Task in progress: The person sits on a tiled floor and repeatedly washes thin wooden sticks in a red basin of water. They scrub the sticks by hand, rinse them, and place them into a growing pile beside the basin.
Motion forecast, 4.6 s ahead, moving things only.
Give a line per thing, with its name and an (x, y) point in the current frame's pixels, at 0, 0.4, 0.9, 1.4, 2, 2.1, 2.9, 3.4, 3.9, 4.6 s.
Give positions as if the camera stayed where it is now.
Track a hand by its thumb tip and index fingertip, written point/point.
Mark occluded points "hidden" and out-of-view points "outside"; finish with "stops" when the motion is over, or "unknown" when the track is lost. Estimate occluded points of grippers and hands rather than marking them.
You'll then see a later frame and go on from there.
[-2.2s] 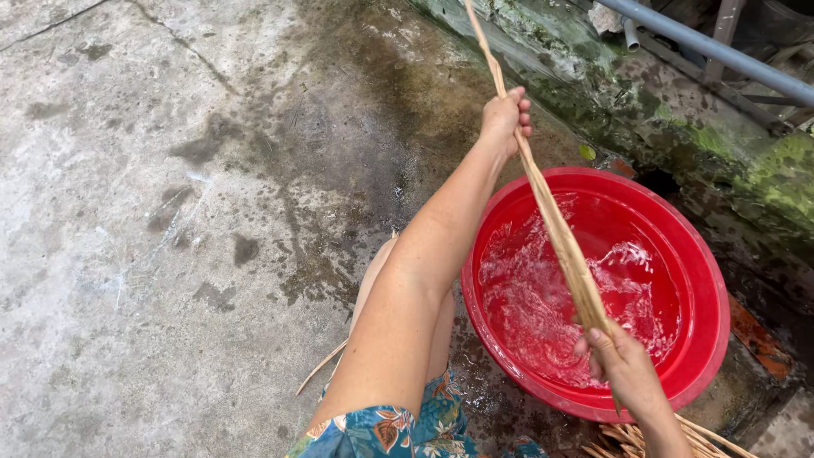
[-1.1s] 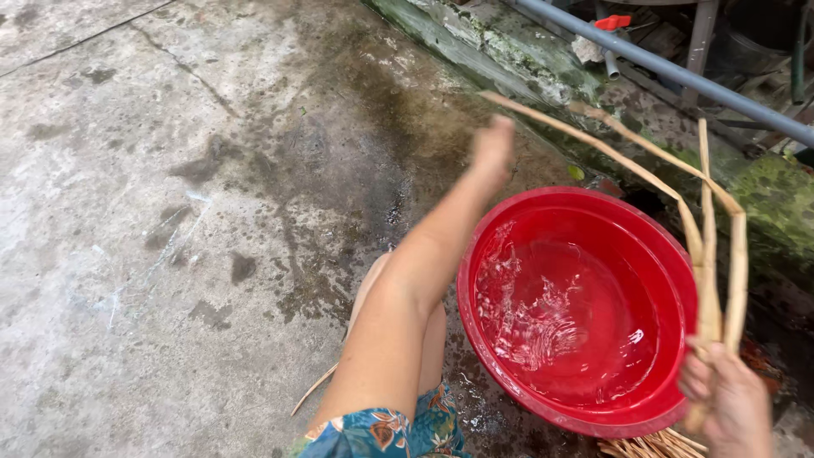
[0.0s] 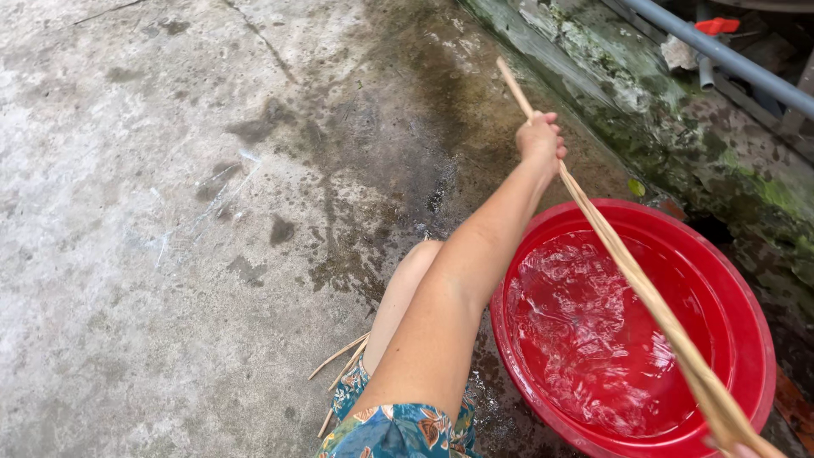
bunch of thin tan sticks: (617, 252) (767, 339) (649, 294) (734, 282) (636, 270) (603, 273) (760, 287) (686, 240) (687, 192) (742, 342)
left hand: (540, 105)/(562, 112) (675, 228)/(655, 244) (669, 227)/(674, 237) (678, 231)/(657, 255) (642, 199)/(649, 205) (608, 168)/(620, 179) (702, 261)/(675, 269) (712, 312)/(708, 333) (706, 286)/(713, 292) (656, 374)/(648, 389)
right hand: (720, 413)/(701, 405) (727, 361)/(707, 355) (654, 361)/(629, 367) (694, 379)/(679, 364) (634, 386)/(611, 390) (625, 397)/(602, 402) (731, 392)/(710, 387) (676, 338)/(655, 342) (687, 337)/(662, 331) (688, 349)/(677, 338)

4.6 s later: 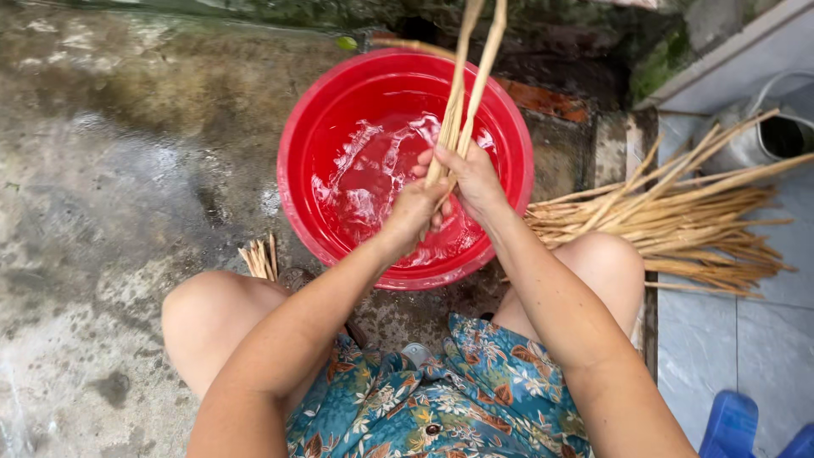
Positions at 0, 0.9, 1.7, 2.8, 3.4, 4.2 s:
bunch of thin tan sticks: (463, 102) (463, 130) (463, 156) (440, 184) (324, 128) (372, 196)
left hand: (447, 179)/(455, 194) (445, 205)/(448, 227) (427, 216)/(437, 231) (382, 205)/(392, 218) (277, 153)/(296, 168) (332, 192)/(342, 212)
right hand: (439, 144)/(431, 141) (456, 138)/(440, 137) (465, 136)/(453, 136) (507, 135)/(502, 136) (498, 133)/(461, 145) (504, 170)/(490, 169)

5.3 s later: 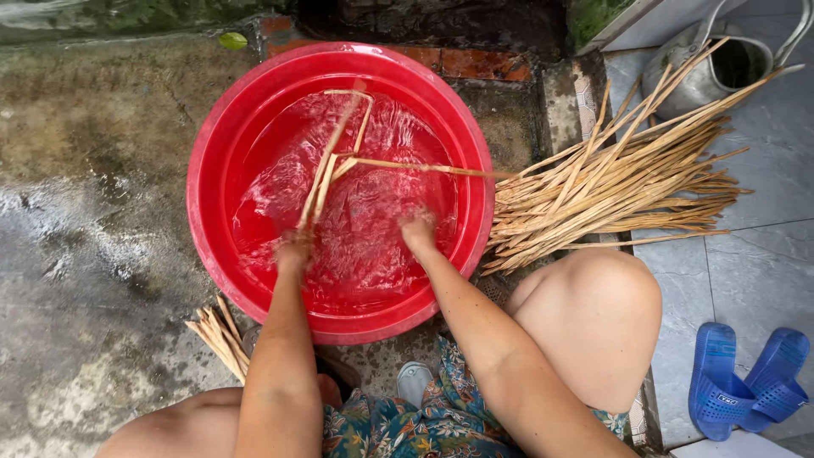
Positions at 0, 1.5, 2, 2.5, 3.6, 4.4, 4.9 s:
bunch of thin tan sticks: (328, 172) (413, 280) (576, 211) (703, 157) hidden hidden hidden
bunch of thin tan sticks: hidden hidden hidden hidden hidden (251, 343) (195, 363)
left hand: (311, 237)/(313, 240) (441, 287)/(428, 282) (399, 266)/(371, 237) (361, 293)/(333, 261) (25, 319)/(11, 320) (287, 370)/(272, 376) (229, 377)/(231, 381)

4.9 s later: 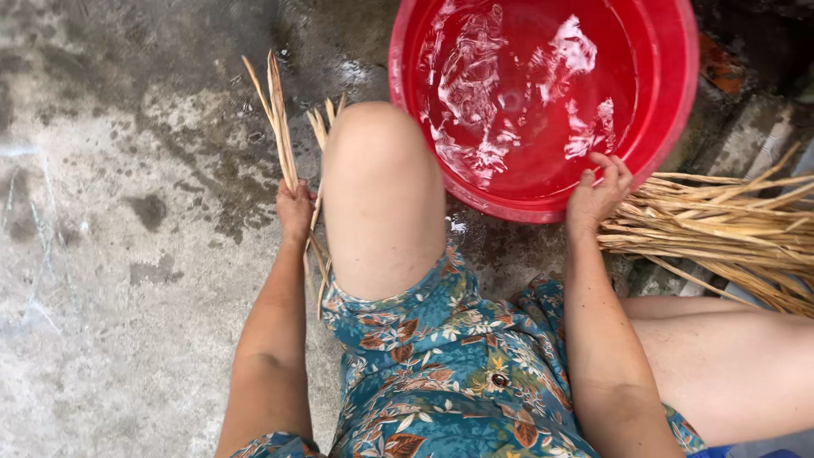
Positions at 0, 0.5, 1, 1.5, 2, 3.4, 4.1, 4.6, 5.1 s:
bunch of thin tan sticks: (286, 153) (277, 136) (266, 116) (252, 91) outside (495, 64) (525, 25) (629, 23) (507, 48)
left hand: (304, 182)/(302, 187) (340, 210)/(332, 213) (335, 217)/(323, 222) (255, 115)/(242, 108) (494, 40)/outside (513, 80)/(507, 94) outside outside/(566, 6) outside
right hand: (586, 174)/(591, 161) (561, 177)/(564, 165) (553, 180)/(552, 171) (545, 143)/(583, 115) (488, 121)/(481, 107) (484, 108)/(476, 111) (610, 134)/(600, 125) (618, 111)/(592, 133) (560, 142)/(540, 145)

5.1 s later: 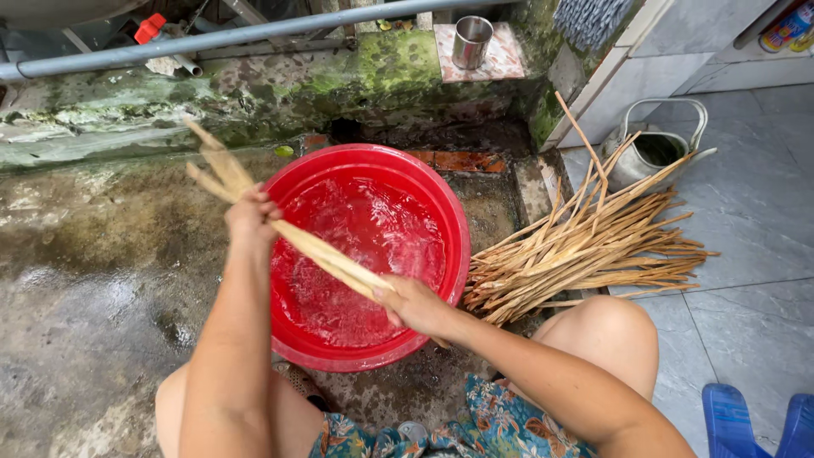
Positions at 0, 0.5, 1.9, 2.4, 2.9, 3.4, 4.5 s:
bunch of thin tan sticks: (312, 248) (376, 207) (375, 194) (401, 200) (421, 215) (413, 222) (419, 200)
left hand: (250, 190)/(265, 191) (389, 217)/(399, 224) (391, 211)/(406, 200) (407, 230)/(414, 238) (424, 264)/(431, 275) (427, 290)/(434, 306) (410, 281)/(414, 294)
right hand: (373, 289)/(367, 296) (386, 245)/(380, 266) (396, 227)/(388, 250) (402, 217)/(390, 224) (436, 197)/(428, 210) (401, 226)/(395, 224) (407, 204)/(396, 207)

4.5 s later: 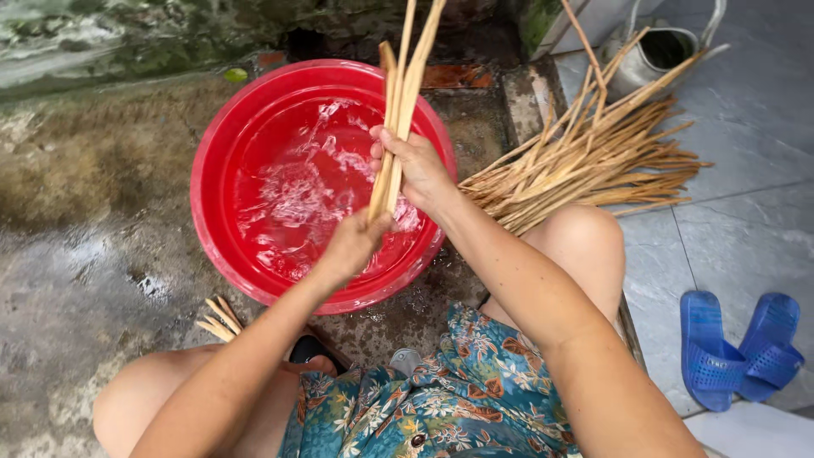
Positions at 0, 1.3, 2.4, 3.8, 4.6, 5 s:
bunch of thin tan sticks: (397, 121) (423, 154) (385, 130) (435, 99) (416, 136) (422, 132)
left hand: (394, 214)/(399, 227) (399, 195)/(400, 203) (361, 174)/(369, 192) (373, 180)/(379, 194) (377, 180)/(390, 180) (389, 197)/(399, 200)
right hand: (384, 127)/(372, 131) (465, 80)/(443, 89) (467, 82)/(429, 89) (387, 141)/(383, 134) (427, 99)/(411, 101) (404, 123)/(400, 111)

